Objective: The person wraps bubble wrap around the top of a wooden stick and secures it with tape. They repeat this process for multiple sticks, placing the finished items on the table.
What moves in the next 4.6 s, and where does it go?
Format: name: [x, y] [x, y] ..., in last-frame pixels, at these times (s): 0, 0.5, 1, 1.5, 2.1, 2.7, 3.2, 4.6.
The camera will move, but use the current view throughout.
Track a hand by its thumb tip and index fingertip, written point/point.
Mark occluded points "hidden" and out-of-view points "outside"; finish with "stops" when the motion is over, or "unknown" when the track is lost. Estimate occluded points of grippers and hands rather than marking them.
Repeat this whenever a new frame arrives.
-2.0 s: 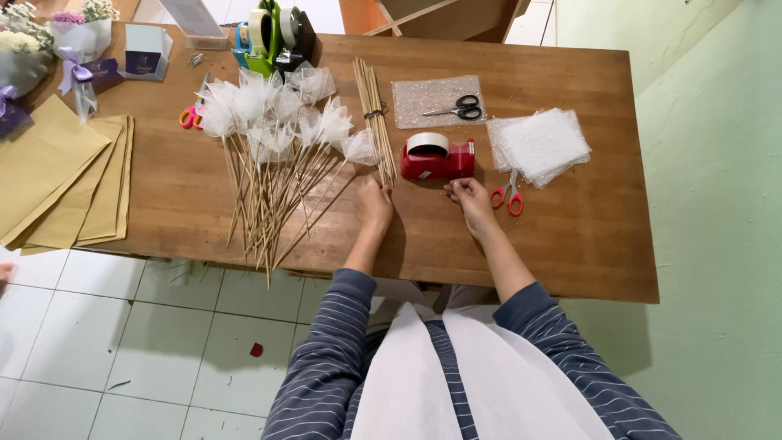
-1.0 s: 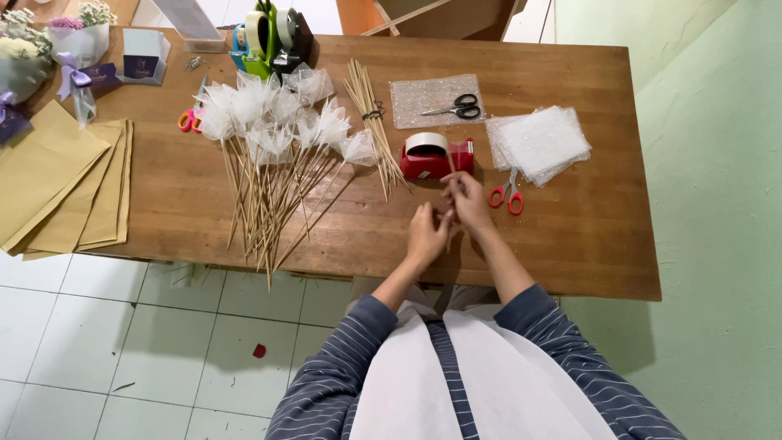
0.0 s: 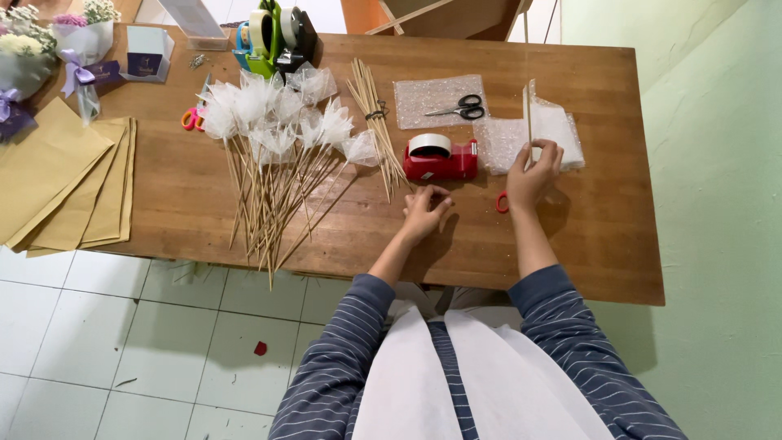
wooden stick: [529, 119] [480, 148] [477, 139] [484, 142] [515, 147] [531, 138] [545, 145] [543, 187]
translucent bubble wrap sheet: [538, 128] [500, 151] [498, 157] [500, 156] [477, 153] [449, 181] [447, 196] [448, 196]
translucent bubble wrap sheet: [542, 133] [511, 150] [513, 151] [517, 149] [508, 146] [537, 121] [519, 142] hidden
left hand: [451, 202]/[446, 195] [456, 183]/[452, 181] [488, 193]/[489, 171] [492, 190]/[495, 175] [469, 185]/[465, 175] [435, 207]/[421, 202] [436, 199]/[392, 194] [429, 203]/[425, 200]
right hand: [527, 147]/[533, 145] [491, 179]/[487, 176] [484, 196]/[505, 155] [495, 192]/[505, 173] [516, 172]/[510, 157] [564, 147]/[569, 127] [532, 153]/[514, 163] [501, 191]/[479, 195]

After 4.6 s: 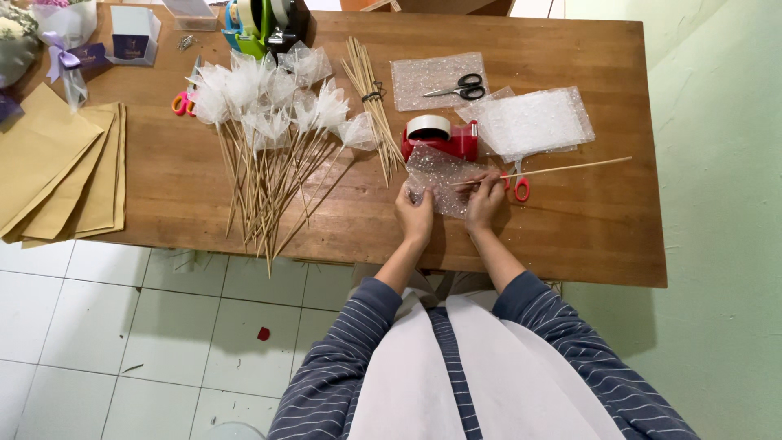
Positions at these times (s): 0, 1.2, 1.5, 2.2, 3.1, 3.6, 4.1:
wooden stick: [544, 170] [524, 153] [518, 140] [481, 136] [462, 156] hidden hidden
translucent bubble wrap sheet: [446, 181] [440, 179] [432, 179] [445, 186] [448, 173] [449, 168] [452, 156]
left hand: [427, 188]/[423, 185] [414, 168]/[432, 173] [432, 197]/[431, 182] [440, 190]/[438, 186] [450, 176]/[448, 172] [453, 173]/[450, 167] [446, 153]/[444, 141]
right hand: [501, 175]/[478, 179] [461, 177]/[464, 175] [458, 170]/[462, 174] [463, 152]/[464, 156] [457, 159]/[483, 131] [453, 160]/[468, 148] [442, 184]/[439, 175]

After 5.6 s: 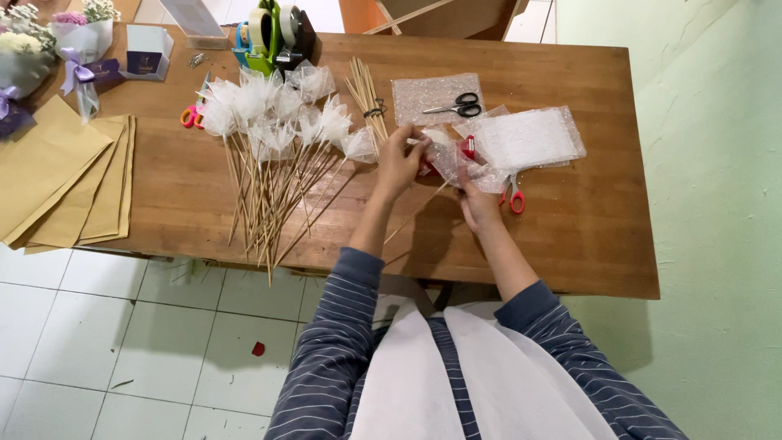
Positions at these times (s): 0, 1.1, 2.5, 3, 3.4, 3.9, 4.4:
wooden stick: [422, 207] [405, 212] [405, 216] [402, 210] stops
translucent bubble wrap sheet: [455, 161] [466, 174] [484, 160] [473, 167] [466, 163] stops
left hand: [430, 142]/[428, 139] [447, 179]/[445, 177] [457, 188]/[451, 167] [447, 182]/[444, 183] [436, 178]/[442, 176] [449, 182]/[444, 181] [447, 175]/[442, 169]
right hand: [455, 164]/[466, 156] [445, 176]/[453, 167] [459, 159]/[465, 161] [522, 162]/[471, 153] [486, 169]/[485, 167] [456, 182]/[453, 171] [440, 176]/[451, 160]

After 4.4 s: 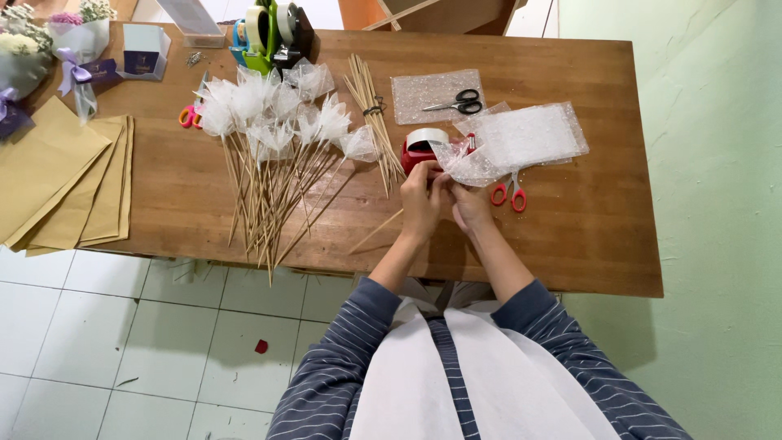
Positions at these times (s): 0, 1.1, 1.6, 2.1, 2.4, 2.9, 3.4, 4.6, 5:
wooden stick: [402, 210] [387, 211] [378, 206] [391, 202] [395, 206] [375, 193] [360, 158] [356, 165] [372, 178]
translucent bubble wrap sheet: [468, 163] [448, 163] [450, 167] [464, 183] [472, 171] [449, 170] [446, 193] [446, 188] [460, 156]
left hand: [448, 174]/[443, 168] [425, 176]/[426, 178] [423, 179]/[426, 178] [436, 183]/[437, 189] [445, 181]/[444, 187] [424, 169]/[422, 174] [430, 173]/[433, 172] [428, 170]/[429, 172] [441, 176]/[430, 160]
right hand: [442, 175]/[453, 158] [458, 167]/[472, 165] [465, 169]/[470, 177] [441, 217]/[440, 184] [450, 175]/[462, 157] [483, 175]/[476, 166] [467, 169]/[466, 138] [488, 164]/[500, 174] [486, 175]/[497, 186]

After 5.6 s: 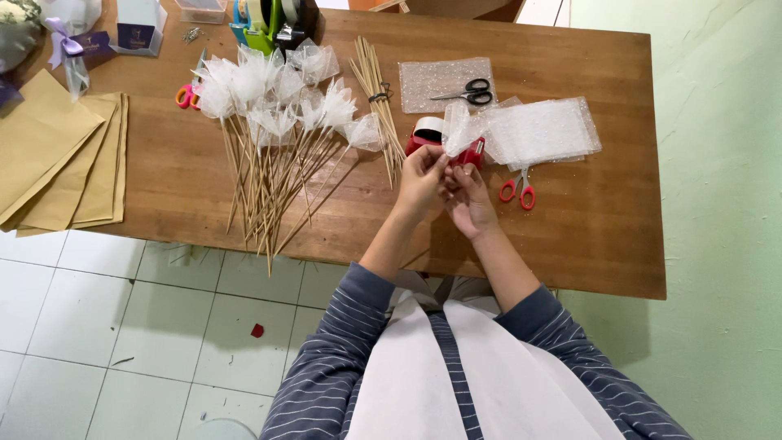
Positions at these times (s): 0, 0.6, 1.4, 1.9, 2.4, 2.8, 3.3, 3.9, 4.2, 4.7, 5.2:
wooden stick: hidden hidden hidden hidden hidden hidden [398, 195] [400, 180] [393, 177] [396, 185] [400, 191]
translucent bubble wrap sheet: [461, 128] [466, 132] [461, 128] [470, 130] [485, 138] [490, 140] [492, 153] [502, 156] [503, 155] [498, 159] [497, 159]
left hand: [445, 155]/[449, 151] [456, 160]/[456, 156] [448, 153]/[448, 149] [451, 153]/[454, 147] [458, 160]/[465, 150] [469, 172]/[469, 156] [462, 162]/[463, 160] [468, 164]/[448, 132] [465, 164]/[457, 156] [467, 168]/[464, 165] [461, 173]/[460, 166]
right hand: [456, 170]/[465, 176] [472, 169]/[481, 175] [464, 168]/[484, 173] [463, 172]/[475, 176] [462, 164]/[477, 173] [465, 160]/[469, 167] [450, 167]/[457, 159] [470, 155]/[499, 139] [467, 152]/[495, 137] [468, 153]/[496, 139] [466, 156]/[492, 145]

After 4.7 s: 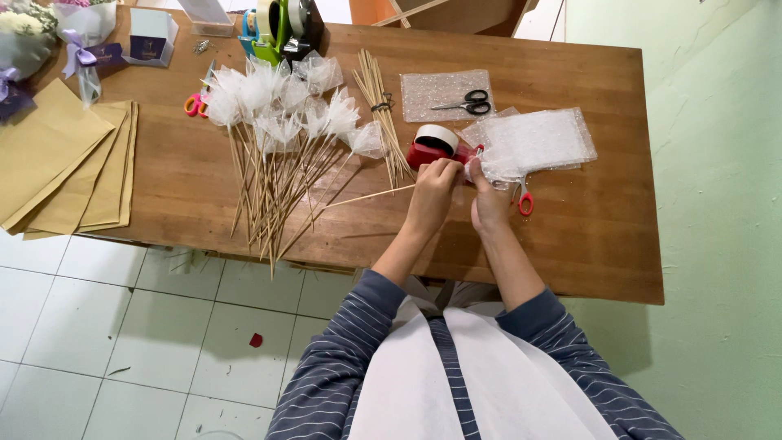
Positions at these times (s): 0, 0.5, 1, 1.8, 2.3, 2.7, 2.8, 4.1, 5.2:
wooden stick: [397, 189] [401, 195] [398, 187] [401, 206] [407, 189] [404, 184] [403, 182] [406, 198] [401, 193]
translucent bubble wrap sheet: [496, 165] [495, 165] [488, 168] [489, 176] [496, 155] [503, 147] [503, 146] [493, 161] [491, 161]
left hand: [466, 173]/[463, 170] [461, 178]/[460, 172] [457, 169]/[459, 167] [460, 185]/[456, 186] [468, 158]/[456, 140] [476, 170]/[474, 172] [475, 174]/[471, 172] [465, 162]/[461, 168] [448, 159]/[447, 158]
right hand: [467, 159]/[494, 147] [465, 162]/[490, 152] [456, 172]/[475, 151] [459, 179]/[474, 162] [461, 152]/[475, 145] [474, 145]/[480, 154] [473, 146]/[480, 154] [447, 162]/[478, 152] [453, 159]/[468, 150]

